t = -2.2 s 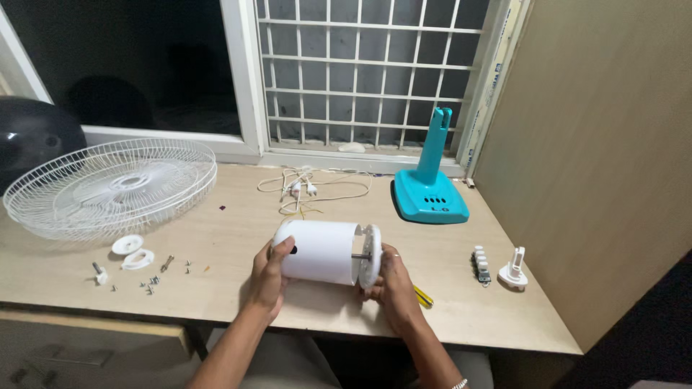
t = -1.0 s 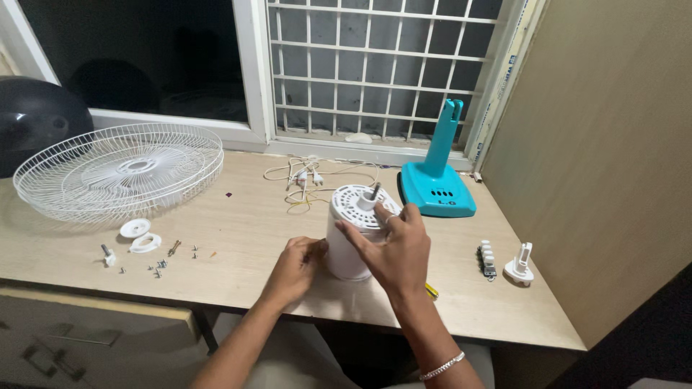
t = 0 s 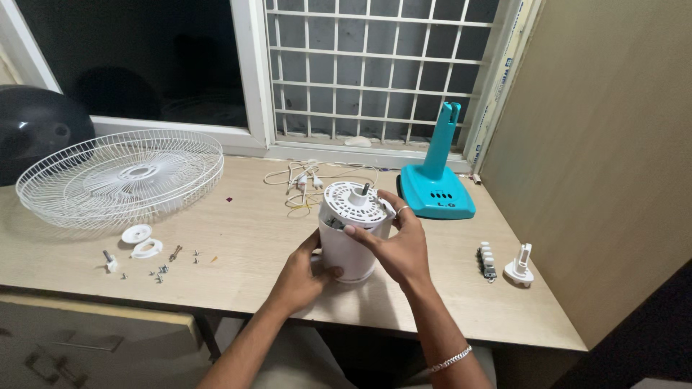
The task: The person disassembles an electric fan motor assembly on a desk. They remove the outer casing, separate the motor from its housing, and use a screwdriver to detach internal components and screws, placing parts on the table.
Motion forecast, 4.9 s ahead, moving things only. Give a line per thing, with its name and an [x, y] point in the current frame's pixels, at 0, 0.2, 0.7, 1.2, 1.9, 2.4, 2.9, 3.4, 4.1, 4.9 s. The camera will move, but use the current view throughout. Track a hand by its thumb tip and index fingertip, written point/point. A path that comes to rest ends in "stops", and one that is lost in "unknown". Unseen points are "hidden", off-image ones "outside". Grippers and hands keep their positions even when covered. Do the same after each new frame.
white cylindrical motor housing: [348, 244] [346, 243] [349, 239] [349, 236] [327, 224] [330, 225] [332, 224] stops
round white perforated motor cover: [357, 203] [356, 202] [370, 187] [415, 193] [418, 252] [419, 249] [421, 247] [424, 243] [450, 228] [448, 232]
grey metal fan motor: hidden hidden [350, 224] [351, 216] [327, 204] [328, 204] [331, 204] stops
left hand: [342, 272]/[328, 227] [339, 269]/[327, 226] [341, 268]/[324, 224] [340, 264]/[321, 225] [319, 252]/[300, 223] [319, 252]/[299, 220] [323, 250]/[306, 229] [409, 272]/[399, 241] [418, 261]/[408, 249] [352, 247]/[298, 196]
right hand: [347, 232]/[381, 193] [347, 229]/[380, 193] [389, 199]/[390, 190] [428, 212]/[429, 207] [434, 269]/[450, 248] [439, 272]/[446, 251] [418, 262]/[418, 249] [414, 260]/[419, 258] [427, 236]/[430, 232] [376, 230]/[372, 221]

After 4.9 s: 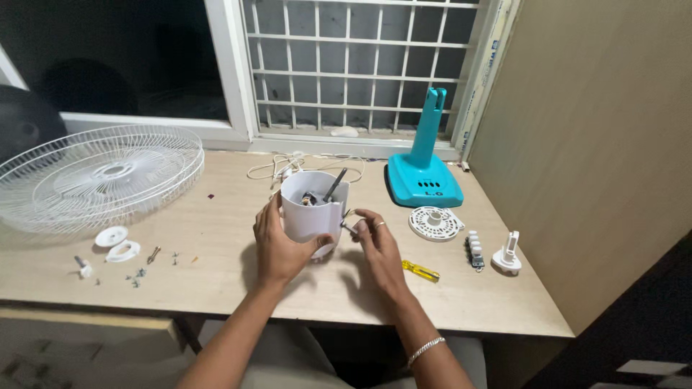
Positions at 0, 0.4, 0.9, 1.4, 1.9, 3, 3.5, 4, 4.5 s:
white cylindrical motor housing: [314, 214] [316, 212] [321, 223] [322, 227] [315, 223] [331, 237] [330, 235] [297, 216] [231, 200]
grey metal fan motor: [315, 200] [319, 207] [322, 221] [322, 225] [320, 221] [342, 231] [348, 233] [378, 225] [357, 240]
left hand: [335, 242]/[276, 191] [337, 247]/[297, 190] [338, 257]/[296, 195] [336, 263]/[298, 196] [338, 254]/[293, 193] [345, 274]/[316, 204] [347, 274]/[316, 203] [315, 260]/[270, 191] [256, 239]/[195, 188]
right hand: [359, 223]/[355, 213] [384, 185]/[370, 200] [338, 210]/[365, 220] [340, 223]/[359, 228] [335, 199]/[345, 207] [381, 199]/[366, 213] [390, 195]/[375, 211] [462, 185]/[443, 202] [400, 208]/[387, 224]

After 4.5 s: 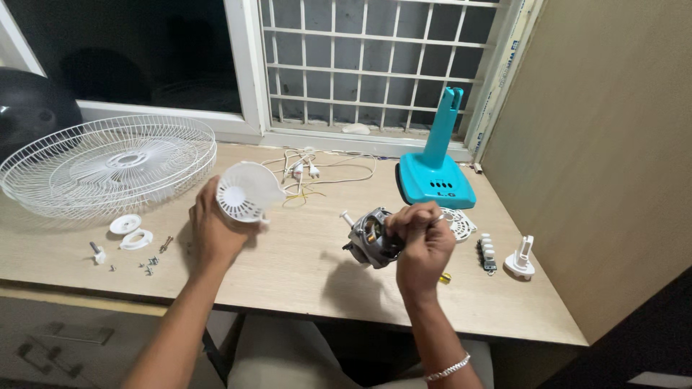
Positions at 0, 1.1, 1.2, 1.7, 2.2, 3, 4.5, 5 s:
white cylindrical motor housing: [248, 193] [235, 180] stops
grey metal fan motor: [375, 239] [344, 249] [346, 248] [348, 237] [334, 231] stops
yellow-handled screwdriver: [443, 278] [443, 278] [443, 278] [443, 278] [443, 278] [443, 278] [418, 267] [361, 269]
left hand: [270, 233]/[212, 179] [259, 185]/[196, 167] [263, 188]/[201, 164] [253, 194]/[204, 186] [343, 251]/[325, 212] [313, 223]/[309, 212] [292, 223]/[290, 225] [292, 261]/[288, 238]
right hand: [422, 209]/[407, 225] [338, 253]/[342, 269] [339, 258]/[344, 272] [365, 254]/[360, 270] [371, 243]/[364, 223] [378, 248]/[392, 235] [403, 264]/[409, 253] [362, 271]/[362, 269]

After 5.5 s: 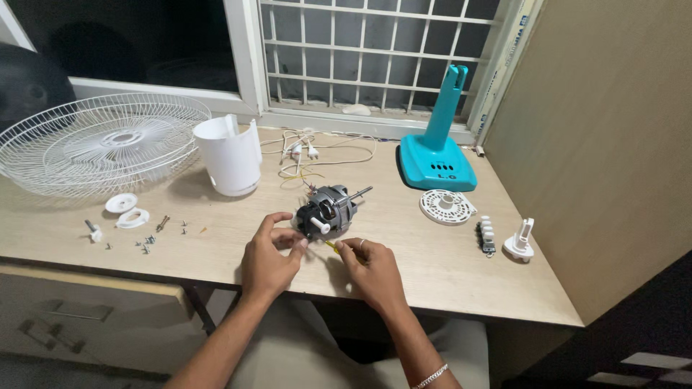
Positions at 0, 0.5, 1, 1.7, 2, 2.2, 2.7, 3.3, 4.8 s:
yellow-handled screwdriver: [337, 250] [338, 252] [338, 252] [341, 253] [344, 253] [344, 253] [347, 251] [348, 251] [368, 251]
left hand: [303, 242]/[291, 218] [317, 251]/[301, 204] [305, 215]/[306, 207] [311, 221]/[305, 210] [313, 224]/[306, 211] [313, 224]/[306, 212] [314, 224]/[306, 214] [316, 226]/[306, 216] [331, 232]/[320, 228]
right hand: [340, 245]/[340, 245] [339, 250]/[339, 248] [337, 251]/[339, 248] [338, 252]/[339, 250] [341, 252]/[342, 250] [340, 253]/[341, 250] [340, 252]/[348, 250] [342, 252]/[349, 245] [374, 252]/[375, 251]

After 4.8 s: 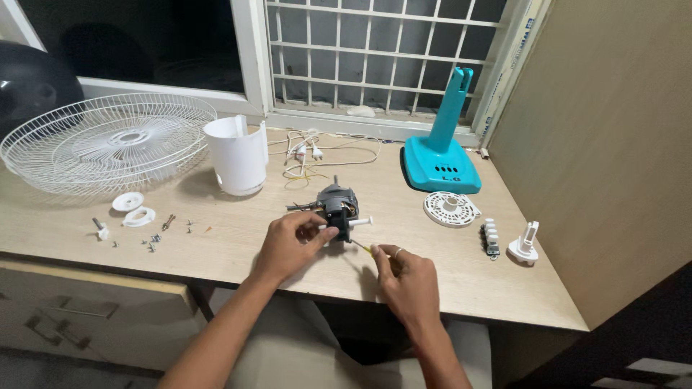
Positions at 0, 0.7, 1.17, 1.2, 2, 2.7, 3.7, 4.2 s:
yellow-handled screwdriver: [372, 252] [379, 256] [379, 256] [379, 256] [374, 253] [394, 244] [351, 242] [343, 243]
left hand: [335, 233]/[324, 228] [367, 236]/[358, 206] [367, 235]/[357, 207] [367, 234]/[357, 207] [367, 232]/[357, 208] [362, 236]/[349, 217] [304, 250]/[312, 209] [315, 252]/[312, 209]
right hand: [378, 253]/[378, 252] [372, 256]/[376, 248] [372, 255]/[376, 248] [372, 254]/[376, 248] [371, 253]/[376, 249] [398, 250]/[392, 254] [330, 244]/[334, 246] [330, 246]/[329, 245]

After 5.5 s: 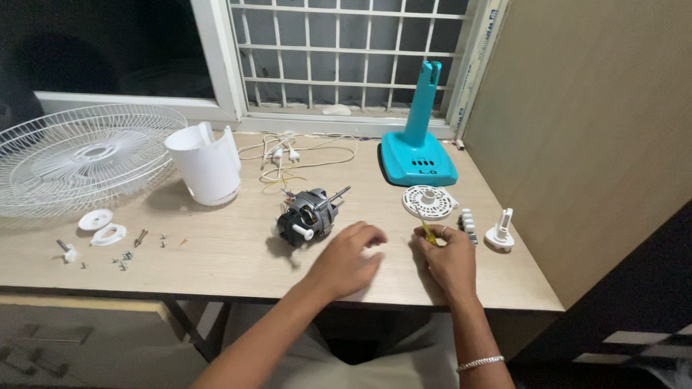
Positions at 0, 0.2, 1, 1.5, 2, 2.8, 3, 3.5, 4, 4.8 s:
yellow-handled screwdriver: [428, 233] [439, 232] [371, 230] [246, 256] [247, 254] [245, 257] [245, 255] [275, 271] [341, 239] [337, 243]
left hand: [376, 258]/[379, 243] [409, 246]/[413, 224] [361, 229]/[350, 224] [218, 247]/[221, 242] [148, 258]/[144, 251] [154, 257]/[152, 252] [155, 256]/[150, 254] [231, 225]/[227, 222] [294, 252]/[296, 220] [306, 253]/[299, 218]
right hand: [418, 238]/[420, 234] [430, 236]/[434, 229] [355, 230]/[359, 225] [230, 263]/[230, 238] [241, 261]/[235, 254] [240, 266]/[236, 260] [241, 267]/[236, 261] [262, 279]/[267, 278] [315, 246]/[331, 232] [318, 239]/[321, 229]

